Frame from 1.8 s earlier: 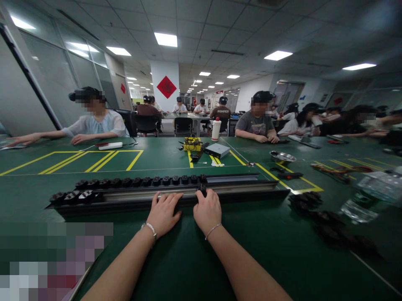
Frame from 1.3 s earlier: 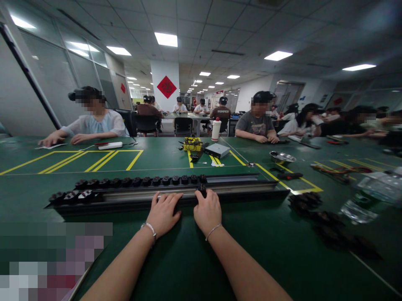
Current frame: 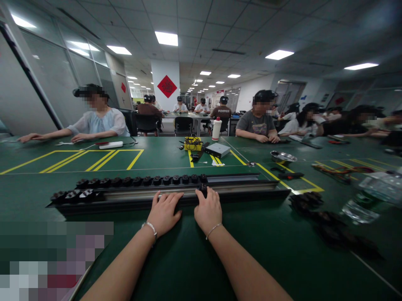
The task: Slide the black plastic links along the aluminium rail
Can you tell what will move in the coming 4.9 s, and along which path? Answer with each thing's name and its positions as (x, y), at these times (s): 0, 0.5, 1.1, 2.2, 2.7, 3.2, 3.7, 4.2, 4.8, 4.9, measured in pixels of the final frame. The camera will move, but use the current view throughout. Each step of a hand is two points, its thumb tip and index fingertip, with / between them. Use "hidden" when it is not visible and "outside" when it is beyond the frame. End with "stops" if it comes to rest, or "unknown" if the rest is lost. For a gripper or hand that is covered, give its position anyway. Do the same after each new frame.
right hand: (200, 205)/(197, 190) (201, 205)/(197, 190) (202, 204)/(199, 190) (202, 204)/(200, 190) (204, 204)/(201, 190) (207, 207)/(201, 190) (207, 204)/(202, 191) stops

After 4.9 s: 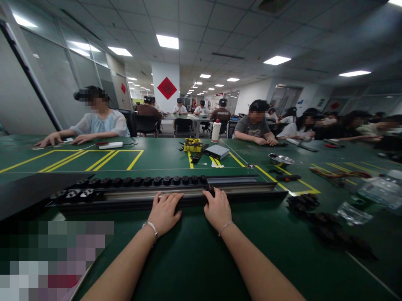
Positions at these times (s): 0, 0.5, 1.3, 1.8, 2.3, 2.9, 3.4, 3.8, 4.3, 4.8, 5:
black plastic link: (210, 190) (210, 189) (212, 190) (212, 189) (213, 189) (214, 189) (215, 189) (216, 189) stops
right hand: (209, 203)/(204, 192) (209, 203)/(204, 192) (210, 203)/(206, 192) (211, 203)/(206, 192) (211, 203)/(207, 192) (212, 204)/(208, 192) (213, 204)/(209, 192) (213, 204)/(209, 191) stops

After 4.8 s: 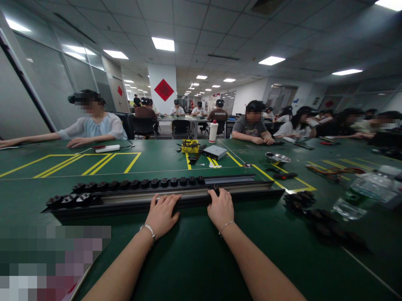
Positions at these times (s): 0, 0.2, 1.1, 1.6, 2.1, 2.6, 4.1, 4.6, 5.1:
right hand: (214, 203)/(209, 192) (214, 203)/(210, 192) (215, 203)/(211, 192) (217, 202)/(212, 192) (217, 202)/(212, 192) (218, 202)/(213, 192) (219, 202)/(215, 192) (221, 206)/(215, 191) (223, 206)/(215, 190)

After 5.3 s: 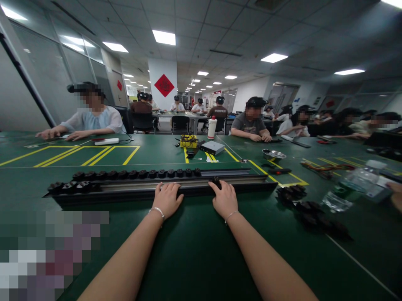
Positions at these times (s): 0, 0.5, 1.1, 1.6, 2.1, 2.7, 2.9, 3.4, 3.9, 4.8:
black plastic link: (216, 181) (217, 181) (219, 180) (219, 181) (220, 180) (222, 180) (224, 180) (224, 180) stops
right hand: (218, 196)/(210, 183) (217, 197)/(211, 183) (219, 196)/(213, 183) (219, 195)/(214, 183) (219, 195)/(214, 183) (221, 194)/(216, 183) (222, 194)/(217, 183) (222, 194)/(218, 183) stops

